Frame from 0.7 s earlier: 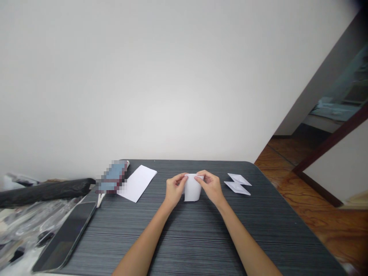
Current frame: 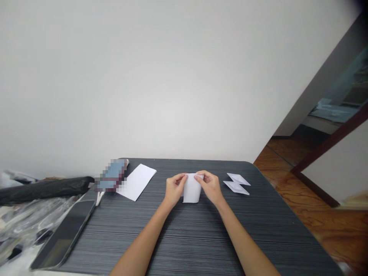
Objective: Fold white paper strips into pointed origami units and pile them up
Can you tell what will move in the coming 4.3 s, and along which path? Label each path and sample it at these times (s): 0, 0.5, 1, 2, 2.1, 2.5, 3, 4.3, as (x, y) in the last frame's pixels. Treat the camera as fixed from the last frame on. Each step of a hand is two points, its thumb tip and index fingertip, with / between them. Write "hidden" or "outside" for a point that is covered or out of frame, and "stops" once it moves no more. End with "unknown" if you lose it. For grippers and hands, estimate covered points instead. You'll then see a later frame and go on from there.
white origami paper: (192, 189) (192, 189) (192, 189) (186, 177) (188, 179) (189, 188) (191, 175) (198, 181)
left hand: (187, 177)/(190, 176) (187, 177)/(189, 176) (184, 176)/(186, 177) (173, 170)/(173, 164) (181, 175)/(184, 166) (182, 179)/(183, 182) (178, 172)/(180, 177) (190, 178)/(193, 188)
right hand: (196, 176)/(196, 177) (195, 176)/(195, 177) (198, 174)/(195, 177) (194, 181)/(194, 184) (195, 181)/(194, 184) (194, 183)/(191, 186) (206, 173)/(196, 172) (205, 180)/(197, 177)

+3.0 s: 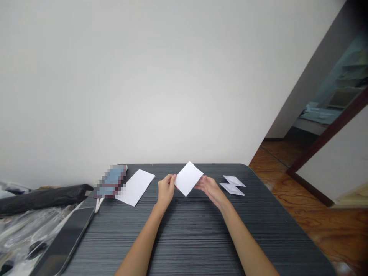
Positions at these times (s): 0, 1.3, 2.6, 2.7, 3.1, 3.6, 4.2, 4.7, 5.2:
white origami paper: (189, 179) (195, 184) (196, 197) (195, 196) (194, 194) (194, 195) (194, 195) (188, 199) (193, 195)
left hand: (176, 176)/(178, 181) (188, 181)/(190, 190) (192, 195)/(186, 204) (191, 193)/(186, 199) (190, 190)/(189, 196) (191, 188)/(189, 197) (188, 187)/(186, 195) stops
right hand: (203, 175)/(193, 176) (202, 183)/(194, 181) (194, 190)/(190, 190) (194, 189)/(192, 188) (196, 185)/(196, 187) (196, 186)/(196, 187) (195, 182)/(192, 182) (195, 191)/(195, 191) (195, 184)/(194, 187)

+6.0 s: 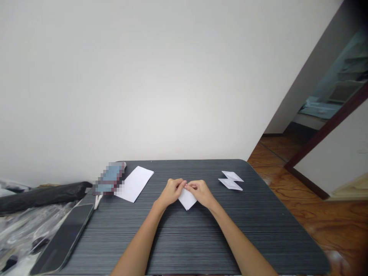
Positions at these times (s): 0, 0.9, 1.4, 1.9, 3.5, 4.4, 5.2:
white origami paper: (187, 198) (193, 182) (193, 182) (194, 180) (191, 180) (193, 185) (193, 187)
left hand: (185, 183)/(182, 192) (185, 181)/(187, 176) (186, 180)/(188, 182) (187, 182)/(190, 179) (185, 178)/(188, 177) (186, 178)/(188, 182) (185, 176)/(189, 184)
right hand: (184, 186)/(183, 191) (198, 173)/(195, 179) (197, 174)/(193, 171) (196, 175)/(196, 179) unknown

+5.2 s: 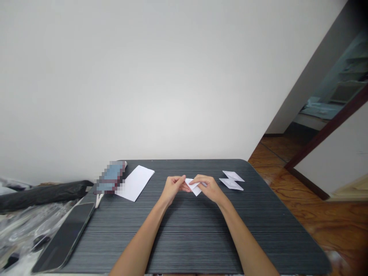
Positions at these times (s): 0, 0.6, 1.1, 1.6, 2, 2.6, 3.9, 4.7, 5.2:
left hand: (186, 176)/(191, 184) (189, 180)/(192, 187) (186, 180)/(189, 184) (189, 183)/(192, 184) (188, 182)/(191, 186) (185, 178)/(186, 177) (189, 181)/(188, 176) (192, 195)/(194, 189) (191, 192)/(194, 188)
right hand: (196, 184)/(189, 185) (199, 185)/(191, 192) (198, 183)/(192, 174) (193, 184)/(191, 184) (192, 184)/(188, 186) (189, 183)/(190, 180) (191, 178)/(191, 178) (194, 185)/(190, 187) (193, 191)/(187, 188)

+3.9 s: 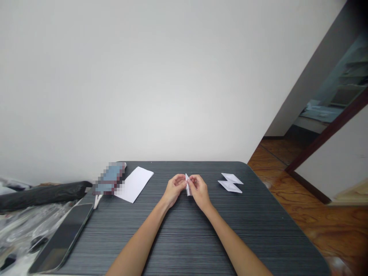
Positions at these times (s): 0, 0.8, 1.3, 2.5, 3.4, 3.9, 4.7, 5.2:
left hand: (188, 183)/(187, 178) (190, 197)/(192, 191) (189, 194)/(192, 190) (180, 187)/(181, 186) (184, 189)/(182, 189) (181, 188)/(180, 182) (179, 188)/(182, 186) (182, 190)/(184, 180)
right hand: (190, 180)/(190, 180) (192, 187)/(189, 189) (191, 193)/(185, 190) (196, 187)/(196, 188) (194, 187)/(194, 183) (190, 188)/(189, 184) (192, 189)/(185, 181) (190, 190)/(187, 192)

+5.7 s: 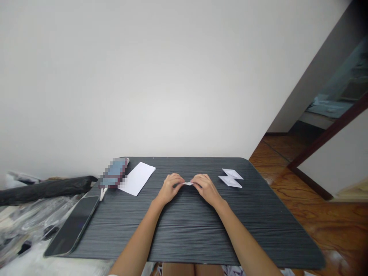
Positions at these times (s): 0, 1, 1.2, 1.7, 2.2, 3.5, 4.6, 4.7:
left hand: (184, 184)/(186, 185) (179, 185)/(181, 182) (177, 185)/(179, 184) (176, 176)/(179, 175) (180, 176)/(184, 181) (183, 181)/(183, 180) (182, 187)/(183, 187) (183, 192)/(184, 186)
right hand: (194, 184)/(190, 183) (197, 184)/(196, 180) (197, 184)/(195, 181) (196, 178)/(194, 179) (195, 179)/(192, 179) (201, 181)/(197, 180) (199, 184)/(195, 185) (198, 187)/(195, 184)

